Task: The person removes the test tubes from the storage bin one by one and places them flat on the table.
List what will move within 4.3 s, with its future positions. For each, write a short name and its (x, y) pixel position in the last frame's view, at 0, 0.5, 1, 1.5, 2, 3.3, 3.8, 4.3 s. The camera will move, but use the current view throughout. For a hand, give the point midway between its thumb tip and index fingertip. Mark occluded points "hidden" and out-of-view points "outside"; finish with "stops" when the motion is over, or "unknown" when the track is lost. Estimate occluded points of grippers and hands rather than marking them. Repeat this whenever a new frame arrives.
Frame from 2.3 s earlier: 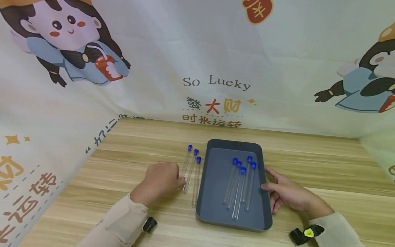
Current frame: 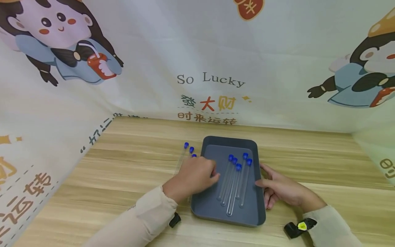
clear test tube with blue cap: (225, 178) (225, 178) (225, 178) (226, 178) (224, 178) (220, 178) (216, 178) (204, 163)
left hand: (209, 172) (212, 173) (214, 177) (215, 179) (214, 179) (210, 178) (203, 178) (192, 166)

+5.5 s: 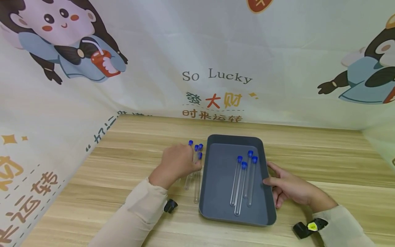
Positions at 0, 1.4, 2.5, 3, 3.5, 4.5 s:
left hand: (188, 161) (191, 166) (189, 162) (195, 159) (201, 161) (205, 168)

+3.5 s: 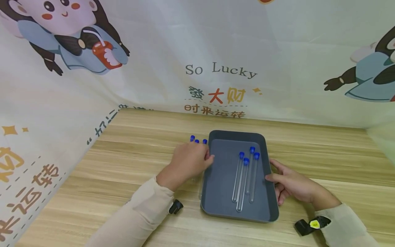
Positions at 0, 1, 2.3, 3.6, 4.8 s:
left hand: (203, 157) (207, 164) (214, 169) (225, 187) (223, 188)

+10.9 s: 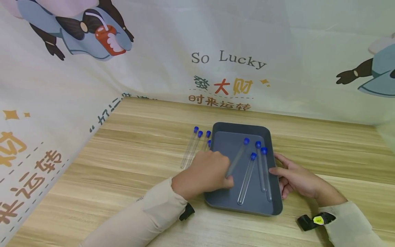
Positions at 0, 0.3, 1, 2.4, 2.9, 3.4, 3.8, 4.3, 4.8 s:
clear test tube with blue cap: (236, 161) (232, 154) (220, 143) (211, 142) (209, 141) (208, 144) (207, 145) (206, 146) (203, 145)
left hand: (219, 173) (215, 167) (207, 157) (201, 153) (201, 153) (200, 153) (200, 154) (198, 154) (196, 155)

